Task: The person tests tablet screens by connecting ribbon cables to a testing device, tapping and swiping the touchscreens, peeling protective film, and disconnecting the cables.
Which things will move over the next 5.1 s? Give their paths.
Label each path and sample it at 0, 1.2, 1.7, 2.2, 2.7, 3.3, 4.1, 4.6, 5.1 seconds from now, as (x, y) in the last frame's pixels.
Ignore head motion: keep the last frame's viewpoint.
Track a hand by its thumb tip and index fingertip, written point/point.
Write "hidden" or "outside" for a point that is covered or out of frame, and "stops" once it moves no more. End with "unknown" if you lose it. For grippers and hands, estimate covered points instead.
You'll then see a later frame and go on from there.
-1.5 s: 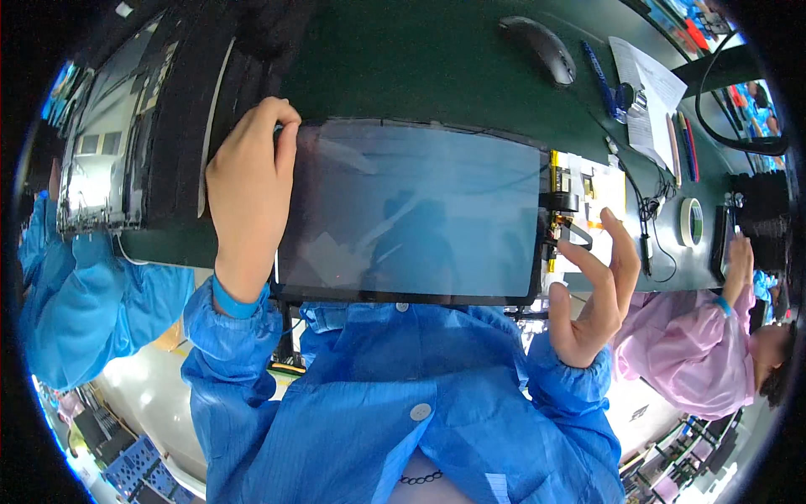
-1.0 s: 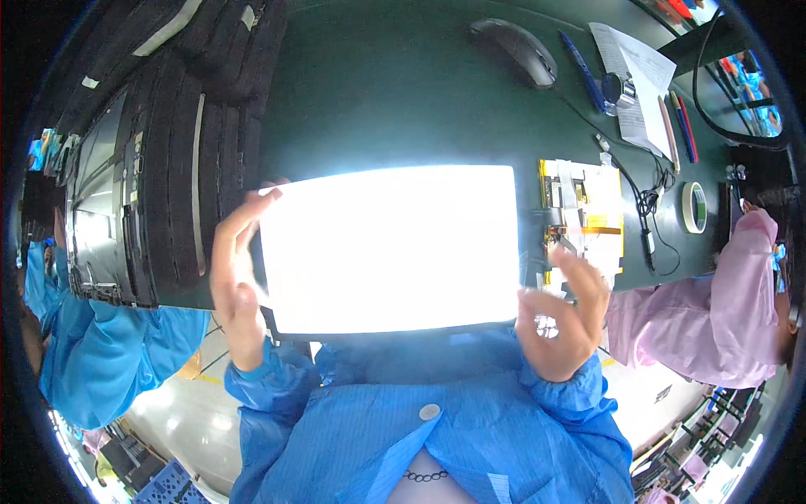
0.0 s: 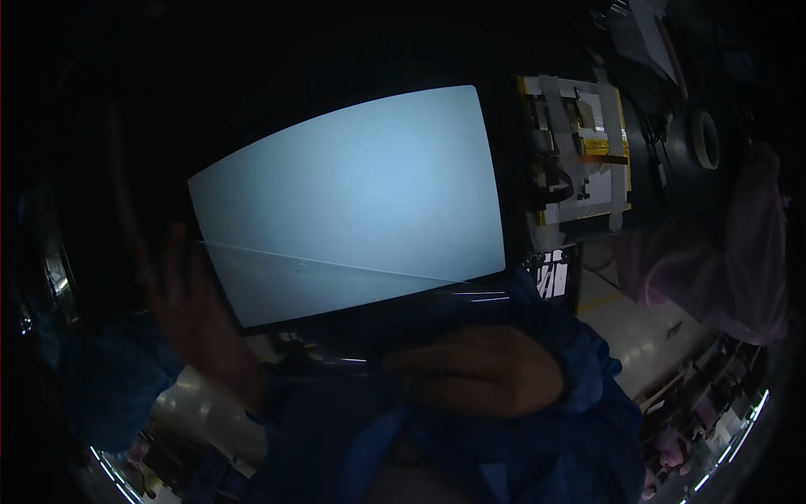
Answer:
clear protective film: (365, 315) (471, 255) (434, 222) (357, 215) (347, 191) (239, 235) hidden hidden hidden
black cable with USB adapter: (593, 62) (593, 62) (593, 62) (593, 62) (593, 62) (593, 62) (593, 62) (595, 58) (540, 249)
left hand: (162, 294)/(156, 246) (292, 307)/(206, 256) (258, 288)/(200, 244) (322, 326)/(337, 361) (234, 217)/(226, 221) (219, 249)/(224, 200) (361, 251)/(281, 188) (430, 256)/(467, 221) (412, 139)/(409, 80)
right hand: (438, 398)/(423, 385) (563, 167)/(567, 194) (543, 165)/(536, 165) (424, 245)/(419, 147) (503, 253)/(504, 206) (303, 393)/(260, 382) (637, 237)/(627, 220) (601, 69)/(607, 62) (544, 261)/(556, 250)

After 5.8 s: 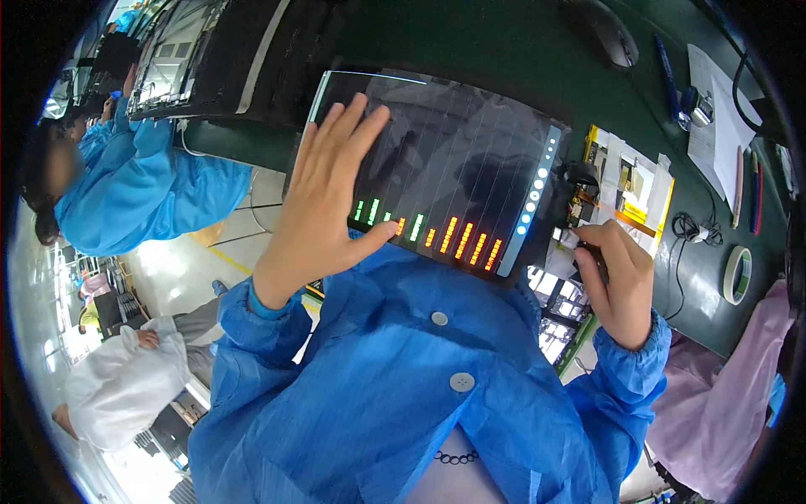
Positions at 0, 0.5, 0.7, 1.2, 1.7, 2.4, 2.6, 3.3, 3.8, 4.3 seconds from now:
black cable with USB adapter: (567, 238) (557, 218) (560, 216) (555, 220) (555, 231) (564, 224) (563, 225) (558, 227) (550, 227) (556, 239)
left hand: (387, 215)/(378, 110) (316, 170)/(291, 114) (321, 169)/(298, 112) (314, 163)/(295, 111) (437, 177)/(429, 99) (336, 229)/(356, 197) (351, 238)/(372, 209) (319, 142)/(314, 95) (312, 160)/(311, 97) (310, 168)/(309, 92)
right hand: (573, 254)/(582, 240) (564, 236)/(578, 233) (565, 236)/(578, 232) (563, 239)/(576, 232) (564, 249)/(574, 241) (578, 240)/(583, 220) (578, 242)/(584, 222) (570, 257)/(576, 240) (568, 250)/(571, 235) (563, 260)/(572, 247)

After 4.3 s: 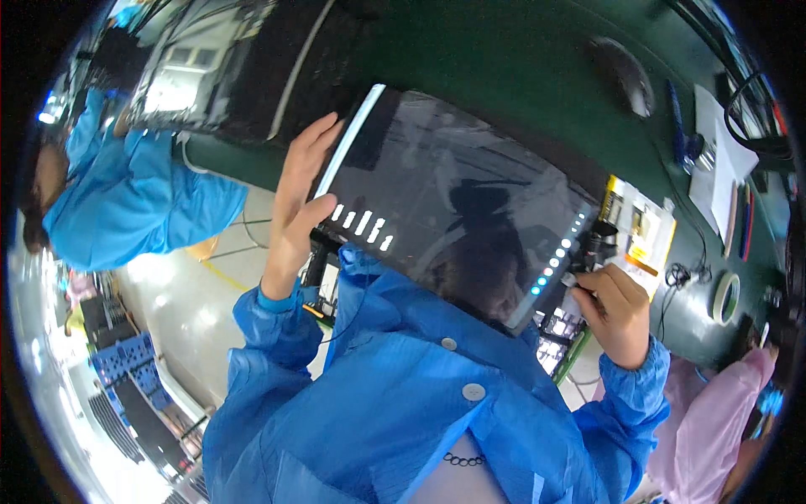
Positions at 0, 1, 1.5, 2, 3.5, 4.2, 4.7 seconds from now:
left hand: (336, 207)/(331, 120) (337, 227)/(333, 137) (320, 216)/(320, 145) (312, 218)/(303, 153) (322, 256)/(329, 230) (330, 250)/(334, 217) (315, 225)/(310, 175)
right hand: (574, 296)/(583, 286) (582, 290)/(590, 279) (611, 285)/(620, 267) (543, 338)/(558, 328) (523, 353)/(540, 351) (536, 348)/(553, 345) (590, 346)/(601, 347)

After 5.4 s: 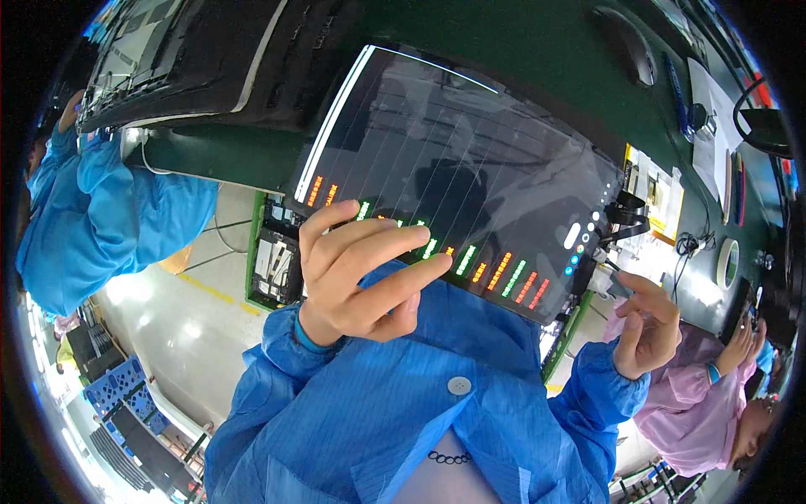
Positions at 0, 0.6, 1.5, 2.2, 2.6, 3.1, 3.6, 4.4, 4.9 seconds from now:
tablet screen: (466, 174) (466, 174) (466, 174) (466, 174) (466, 174) (463, 180) (509, 195) (444, 181) (454, 179)
black computer mouse: (628, 45) (628, 45) (628, 45) (612, 27) (630, 40) stops
black cable with USB adapter: (602, 257) (602, 257) (602, 257) (602, 257) (602, 257) (587, 248) (644, 279) (594, 253) (598, 256)
left hand: (407, 286)/(442, 260) (426, 287)/(455, 263) (428, 322)/(440, 270) (549, 313)/(571, 292) (541, 314)/(562, 299) (564, 247)/(598, 134) (560, 238)/(577, 97) (301, 176)/(288, 138) (295, 184)/(289, 141)
right hand: (632, 304)/(636, 301) (662, 317)/(664, 311) (708, 234)/(712, 219) (615, 44)/(616, 7) (658, 172)/(667, 159) (593, 264)/(602, 258) (637, 285)/(626, 292) (581, 269)/(597, 255) (585, 268)/(597, 256)

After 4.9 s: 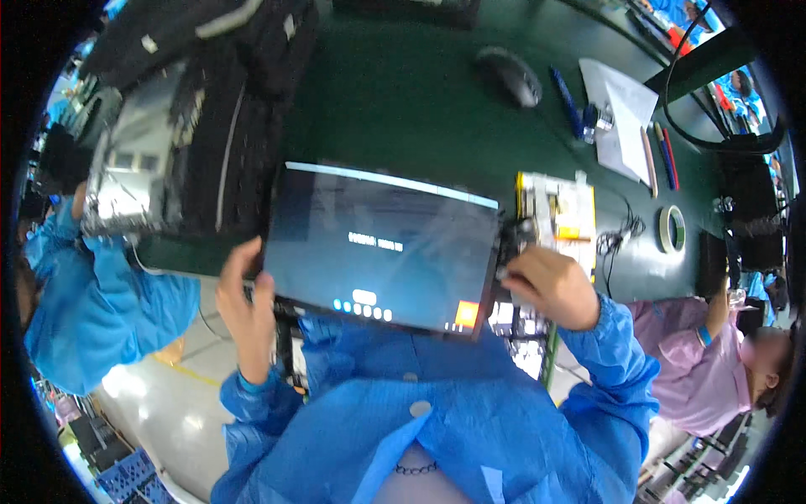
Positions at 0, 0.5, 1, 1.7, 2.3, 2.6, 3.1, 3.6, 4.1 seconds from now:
tablet screen: (382, 247) (381, 247) (381, 247) (376, 255) (384, 250) (384, 250) (384, 250) (384, 250) (370, 259)
black computer mouse: (511, 76) (511, 76) (511, 82) (519, 95) stops
black cable with USB adapter: (504, 273) (495, 276) (495, 276) (500, 277) (599, 227) stops
white charging cable: hidden hidden hidden hidden hidden hidden (578, 327) (543, 300) (498, 294)
left hand: (267, 273)/(257, 241) (258, 297)/(245, 259) (275, 301)/(262, 263) (483, 279)/(485, 187) (430, 254)/(423, 168) (267, 292)/(269, 272) (303, 319)/(310, 295) (371, 342)/(365, 301) (247, 250)/(249, 207)
right hand: (507, 286)/(514, 273) (525, 95)/(525, 53) (522, 100)/(513, 57) (524, 293)/(533, 283) (681, 301)/(670, 275) (574, 326)/(557, 308) (658, 345)/(655, 344) (538, 305)/(548, 298) (500, 303)/(519, 297)

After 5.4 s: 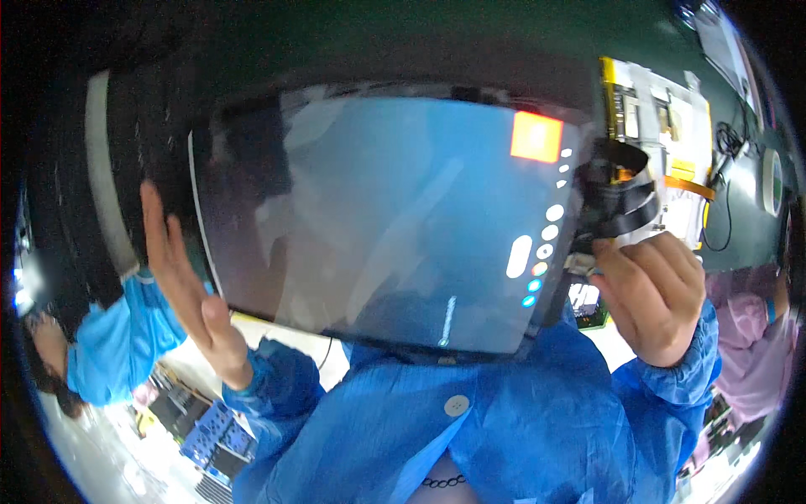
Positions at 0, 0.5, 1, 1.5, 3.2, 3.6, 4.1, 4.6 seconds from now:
tablet screen: (384, 220) (377, 235) (381, 214) (358, 181) stops
white charging cable: (581, 265) (571, 283) (573, 246) (560, 227) hidden hidden (615, 267) (615, 267)
black ribbon cable: (617, 183) (617, 183) (617, 183) (617, 183) (617, 183) (578, 139) (652, 95) hidden
left hand: (216, 309)/(149, 198) (222, 330)/(144, 207) (237, 339)/(144, 203) (509, 291)/(406, 58) (505, 341)/(534, 273) (452, 378)/(453, 337) (601, 179)/(637, 150) (630, 130)/(639, 121)
right hand: (602, 271)/(609, 243) (594, 292)/(594, 263) (596, 267)/(598, 246) (593, 256)/(596, 246) (697, 296)/(696, 284) (638, 147)/(615, 150) (656, 129)/(647, 125) (656, 191)/(643, 173)

